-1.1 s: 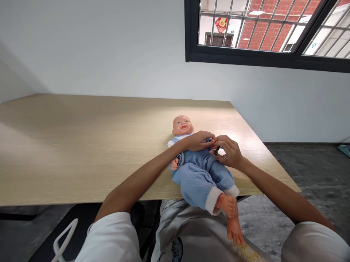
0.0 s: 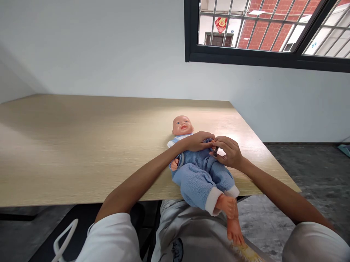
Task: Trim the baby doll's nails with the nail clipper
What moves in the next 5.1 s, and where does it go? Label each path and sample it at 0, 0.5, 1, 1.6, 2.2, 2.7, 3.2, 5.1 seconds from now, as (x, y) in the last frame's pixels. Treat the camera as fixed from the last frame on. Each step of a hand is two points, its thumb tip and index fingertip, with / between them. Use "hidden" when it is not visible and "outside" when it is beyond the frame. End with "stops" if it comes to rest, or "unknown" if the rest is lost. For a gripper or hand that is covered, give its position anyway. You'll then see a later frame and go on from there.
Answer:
left hand: (218, 144)/(214, 146) (218, 145)/(215, 146) (217, 146)/(215, 147) (216, 145)/(215, 146) (215, 145)/(215, 146) (213, 145)/(213, 146) (215, 145)/(213, 146) (195, 164)/(209, 142)

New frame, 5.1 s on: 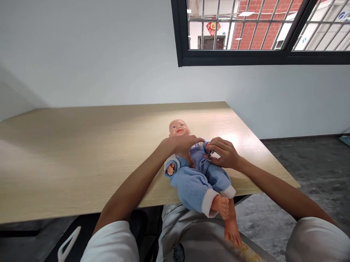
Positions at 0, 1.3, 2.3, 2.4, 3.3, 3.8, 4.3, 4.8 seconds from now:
baby doll in blue overalls: (194, 166) (190, 145) stops
metal nail clipper: (209, 155) (213, 162) (195, 164) (196, 164) (194, 169) (193, 171) stops
left hand: (192, 166)/(206, 144) (184, 173)/(200, 160) (191, 172)/(191, 158) (191, 173)/(191, 158) (190, 175)/(189, 160) (190, 173)/(189, 160) stops
right hand: (206, 156)/(206, 152) (208, 166)/(204, 154) (197, 173)/(190, 160) (196, 169)/(190, 158) (193, 170)/(196, 170) (194, 167)/(192, 172) (194, 168)/(194, 173) (191, 172)/(190, 175)

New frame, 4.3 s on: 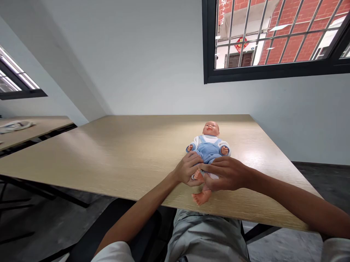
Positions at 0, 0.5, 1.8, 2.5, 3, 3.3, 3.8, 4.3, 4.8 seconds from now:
right hand: (208, 177)/(207, 181) (205, 180)/(204, 182) (205, 184)/(206, 184) (202, 185)/(207, 187) (203, 186)/(205, 187) (202, 186)/(205, 187) (202, 187)/(203, 187) stops

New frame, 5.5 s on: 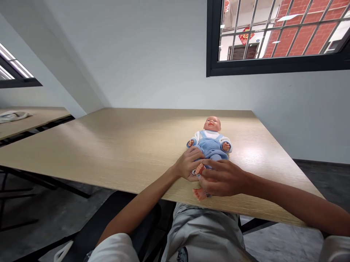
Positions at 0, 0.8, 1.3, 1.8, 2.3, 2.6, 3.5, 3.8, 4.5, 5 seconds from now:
baby doll in blue overalls: (209, 150) (210, 144) stops
metal nail clipper: (203, 181) (229, 187) (232, 203) (231, 202) (232, 201) (230, 198) (231, 194) (231, 199) (228, 197) (224, 195)
left hand: (204, 179)/(206, 167) (215, 188)/(211, 173) (223, 194)/(227, 181) (222, 196)/(226, 181) (223, 201)/(224, 171) (223, 200)/(225, 172) (228, 205)/(231, 176) (230, 207)/(230, 175) (227, 210)/(229, 175) (223, 209)/(229, 176)
right hand: (202, 187)/(201, 184) (228, 197)/(227, 186) (226, 212)/(234, 200) (226, 212)/(231, 201) (224, 207)/(230, 198) (226, 205)/(228, 198) (231, 194)/(230, 196) (226, 202)/(232, 199) (223, 201)/(229, 203) (217, 203)/(224, 200)

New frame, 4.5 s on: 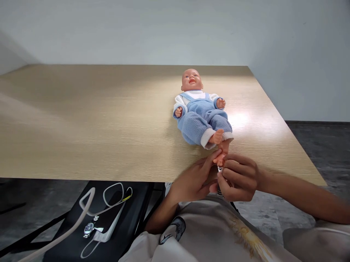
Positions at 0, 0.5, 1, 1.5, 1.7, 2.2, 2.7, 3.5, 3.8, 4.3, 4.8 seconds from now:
baby doll in blue overalls: (201, 114) (200, 113) (199, 114) (197, 114) (197, 115) (197, 114) (197, 114) (200, 130) (200, 130) (200, 128) (202, 134)
metal nail clipper: (220, 177) (216, 176) (220, 170) (211, 168) (208, 166) (205, 165) (206, 163) (250, 143) (208, 122) (197, 98) (192, 103)
left hand: (217, 185)/(221, 150) (212, 183)/(221, 151) (220, 183)/(224, 160) (219, 182)/(224, 173) (219, 182)/(221, 179) (220, 181)/(222, 177) (218, 181)/(223, 173) (203, 237)/(224, 219) (183, 139)/(188, 123) (186, 104)/(184, 108) (189, 109)/(183, 115)
right hand: (214, 183)/(221, 182) (207, 187)/(216, 181) (210, 175)/(217, 167) (206, 167)/(211, 169) (201, 167)/(213, 169) (197, 167)/(209, 165) (199, 169)/(206, 164) (239, 149)/(243, 139) (204, 129)/(208, 122) (185, 100)/(193, 99) (186, 108)/(189, 100)

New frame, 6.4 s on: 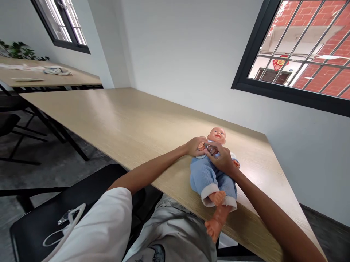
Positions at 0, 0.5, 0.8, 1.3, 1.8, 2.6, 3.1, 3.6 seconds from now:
metal nail clipper: (211, 148) (211, 152) (211, 151) (211, 151) (209, 151) (210, 152) (209, 153) (219, 144)
right hand: (205, 152)/(206, 145) (207, 152)/(204, 148) (206, 151)/(206, 147) (206, 152)/(204, 149) (205, 154)/(204, 149) (206, 154)/(205, 149) (204, 155)/(202, 152) (210, 148)/(213, 139)

